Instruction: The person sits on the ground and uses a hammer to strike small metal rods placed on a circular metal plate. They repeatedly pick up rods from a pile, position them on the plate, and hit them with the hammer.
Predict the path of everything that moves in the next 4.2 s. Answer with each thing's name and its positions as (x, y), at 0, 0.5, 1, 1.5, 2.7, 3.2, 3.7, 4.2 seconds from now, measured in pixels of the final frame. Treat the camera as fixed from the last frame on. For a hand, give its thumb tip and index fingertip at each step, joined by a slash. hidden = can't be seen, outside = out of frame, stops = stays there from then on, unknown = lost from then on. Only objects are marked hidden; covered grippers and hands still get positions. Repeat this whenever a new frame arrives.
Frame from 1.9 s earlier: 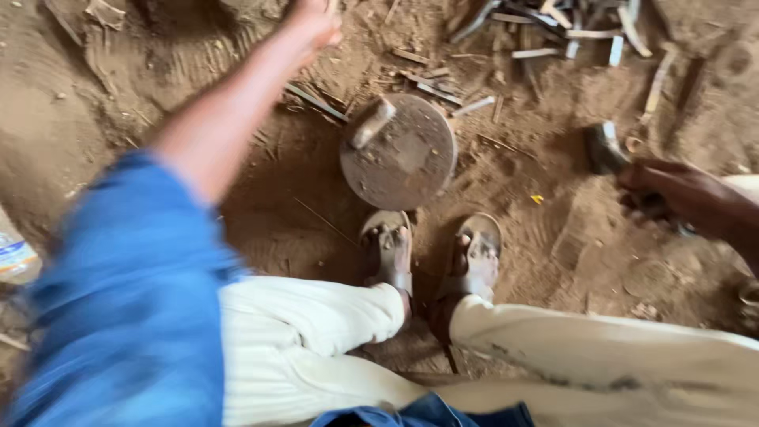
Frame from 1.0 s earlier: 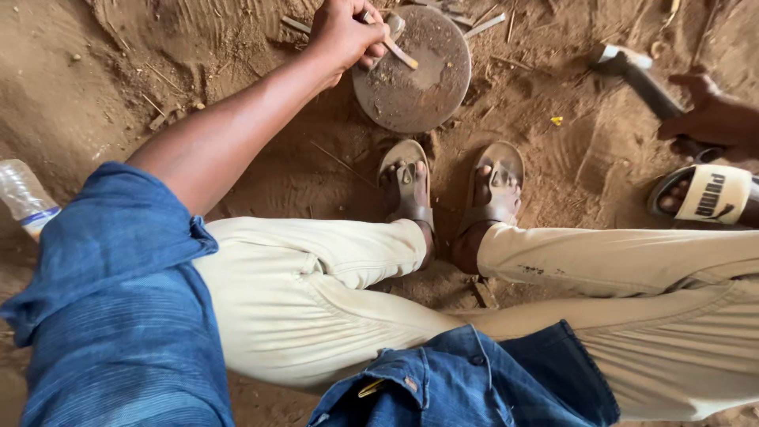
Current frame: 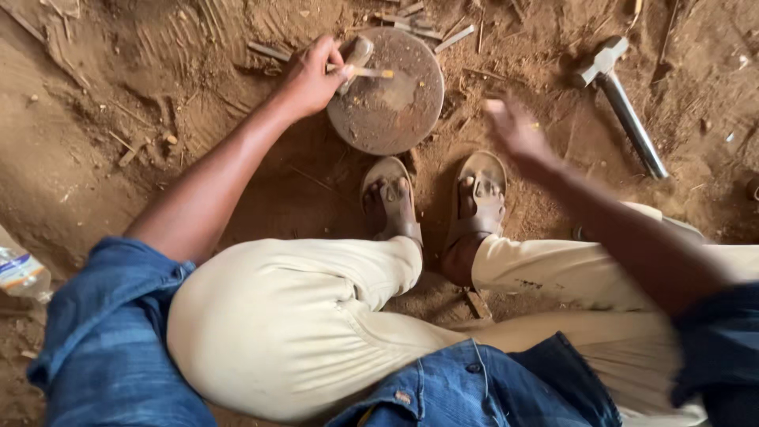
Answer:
left hand: (352, 69)/(336, 67) (342, 74)/(327, 70) (342, 63)/(326, 59) (346, 59)/(327, 57) (348, 59)/(329, 55) (356, 54)/(343, 24) (354, 45)/(336, 19) (354, 62)/(344, 19)
right hand: (494, 110)/(491, 101) (403, 174)/(440, 98) (401, 159)/(438, 81) (402, 159)/(437, 79) (404, 152)/(447, 75) (411, 134)/(447, 79) (437, 80)/(444, 68) (457, 103)/(446, 78)

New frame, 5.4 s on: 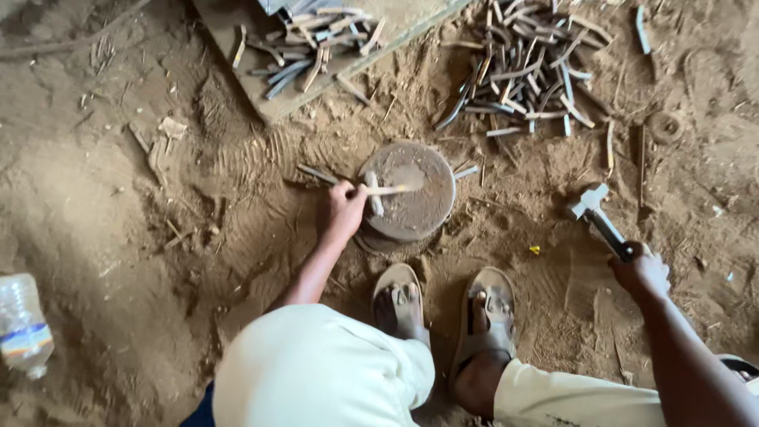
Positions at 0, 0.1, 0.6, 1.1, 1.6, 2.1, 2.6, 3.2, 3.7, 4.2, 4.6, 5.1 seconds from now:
metal-handled hammer: (607, 229) (606, 229) (579, 232) (433, 212) (558, 184) (524, 170) (483, 182) (457, 221) (458, 227) (460, 233) (461, 243) (449, 227)
small yellow-tipped metal rod: (382, 190) (381, 190) (393, 186) (383, 186) (382, 186) (382, 190) (382, 191) (356, 188) (295, 175) (296, 194) stops
left hand: (368, 192)/(360, 204) (366, 190)/(356, 202) (376, 173)/(370, 187) (382, 171)/(375, 180) (377, 174)/(362, 183) (380, 181)/(366, 194) (381, 179)/(369, 195) (346, 188)/(348, 203) (300, 195)/(295, 206) (307, 128)/(297, 118) (311, 87)/(306, 83) (352, 175)/(347, 183)
right hand: (598, 251)/(624, 230) (598, 256)/(622, 236) (561, 231)/(564, 228) (433, 224)/(434, 222) (464, 215)/(463, 201) (465, 209)/(463, 204) (463, 215)/(454, 225) (452, 232)/(461, 232) (455, 237)/(467, 238) (461, 248)/(471, 248) (464, 258)/(470, 252) (448, 238)/(458, 241)

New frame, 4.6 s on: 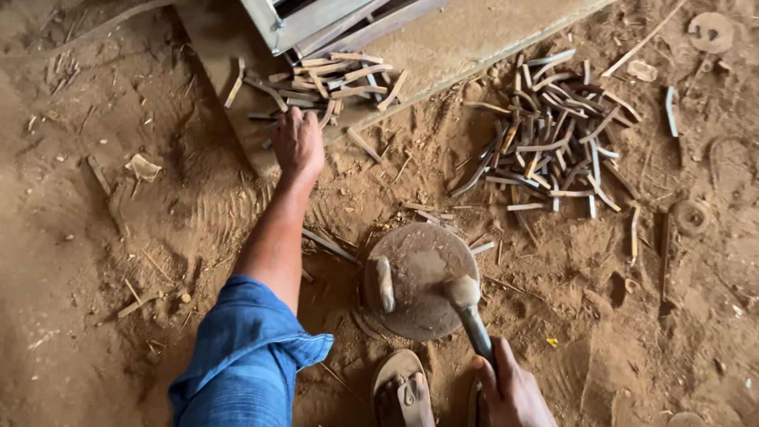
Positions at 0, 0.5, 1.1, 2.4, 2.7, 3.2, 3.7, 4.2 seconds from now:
metal-handled hammer: (477, 332) (466, 314) (467, 306) (600, 316) (444, 291) (445, 304) (445, 307) (442, 320)
small bent metal rod: hidden (367, 275) (387, 270) (394, 277) (396, 285) (316, 263) (284, 273) (282, 276)
left hand: (312, 131)/(307, 126) (355, 242)/(349, 251) (374, 262)/(365, 262) (380, 252)/(372, 258) (381, 253)/(371, 247) (315, 256)/(315, 262) (260, 249)/(244, 248) (274, 161)/(271, 153)
right hand: (480, 354)/(485, 342) (464, 330)/(474, 330) (460, 320)/(457, 320) (494, 328)/(498, 286) (443, 321)/(449, 300) (442, 320)/(454, 317) (444, 325)/(457, 320) (439, 339)/(449, 335)

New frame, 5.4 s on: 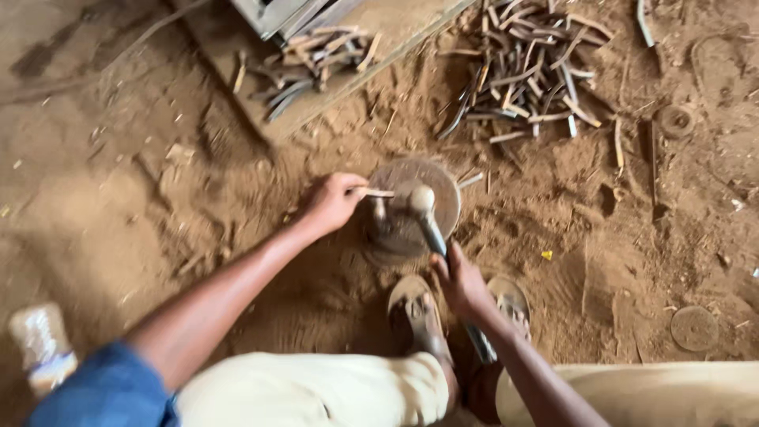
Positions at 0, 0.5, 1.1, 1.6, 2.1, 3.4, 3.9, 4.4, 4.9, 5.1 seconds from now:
metal-handled hammer: (436, 241) (432, 230) (439, 202) (425, 220) (422, 223) (459, 215) (461, 215) (463, 250) (457, 258) (451, 245)
small bent metal rod: (371, 192) (383, 199) (383, 199) (384, 200) (379, 200) (349, 203) (307, 200) stops
small bent metal rod: hidden hidden hidden hidden hidden hidden hidden hidden (343, 61) (345, 97)
left hand: (362, 180)/(365, 177) (371, 190)/(366, 197) (374, 184)/(364, 193) (368, 178)/(357, 191) (370, 182)/(364, 188) (341, 189)/(326, 192) (289, 165)/(275, 164) (338, 86)/(330, 85) (357, 72)/(359, 84) (358, 121)/(361, 122)
right hand: (432, 257)/(442, 251) (427, 241)/(428, 246) (444, 219)/(444, 219) (429, 234)/(434, 227) (428, 229)/(437, 221) (450, 227)/(462, 235) (455, 231)/(468, 237) (462, 269)/(472, 263) (456, 278)/(466, 272) (448, 266)/(461, 262)

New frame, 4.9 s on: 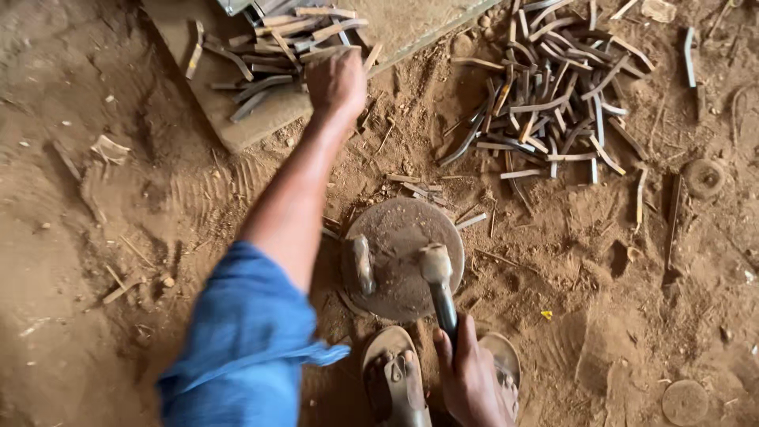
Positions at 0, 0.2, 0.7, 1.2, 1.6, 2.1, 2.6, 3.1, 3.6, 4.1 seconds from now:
metal-handled hammer: (445, 306) (440, 293) (430, 267) (429, 267) (431, 267) (435, 269) (410, 271) (525, 265) (591, 275) (453, 251)
small bent metal rod: (330, 52) (328, 100) (324, 239) (340, 219) (360, 234) (364, 227) stops
left hand: (346, 68)/(347, 82) (342, 130)/(346, 131) (340, 208)/(339, 204) (335, 238)/(346, 224) (342, 225)/(350, 229) (351, 224)/(345, 226) (349, 215)/(344, 218) stops
right hand: (442, 333)/(454, 323) (435, 319)/(449, 312) (424, 281)/(437, 281) (425, 279)/(434, 281) (427, 280)/(436, 283) (436, 283)/(437, 284) (416, 284)/(415, 282) (463, 288)/(445, 304) (516, 318)/(509, 295) (442, 280)/(437, 272)

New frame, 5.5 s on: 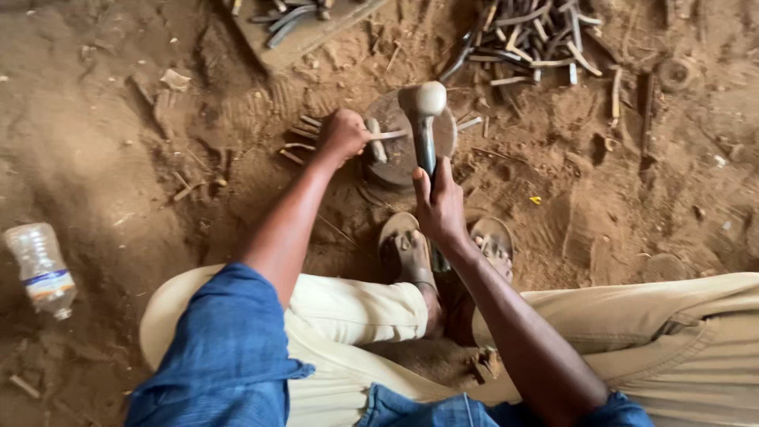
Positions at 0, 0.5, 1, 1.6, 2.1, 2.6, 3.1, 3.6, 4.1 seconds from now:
metal-handled hammer: (425, 148) (530, 117) (423, 166) (423, 178) (426, 190) (426, 205) (418, 176) (420, 166) (426, 162)
small bent metal rod: (384, 135) (385, 139) (380, 133) (308, 128) stops
small blue-grey metal rod: (291, 14) (291, 14) (291, 14) (291, 14) (291, 14) (301, 23) (341, 76) (373, 135) (381, 132)
left hand: (382, 128)/(368, 136) (366, 137)/(367, 140) (349, 130)/(348, 139) (278, 107)/(244, 79) (278, 53)/(268, 33) (282, 46)/(277, 39) (315, 86)/(317, 91) (359, 132)/(351, 141) (364, 135)/(359, 144)
right hand: (420, 169)/(429, 166) (467, 156)/(474, 137) (419, 185)/(428, 180) (417, 186)/(426, 184) (425, 208)/(433, 213) (422, 222)/(431, 224) (414, 190)/(422, 192) (414, 175)/(418, 179) (422, 173)/(422, 182)

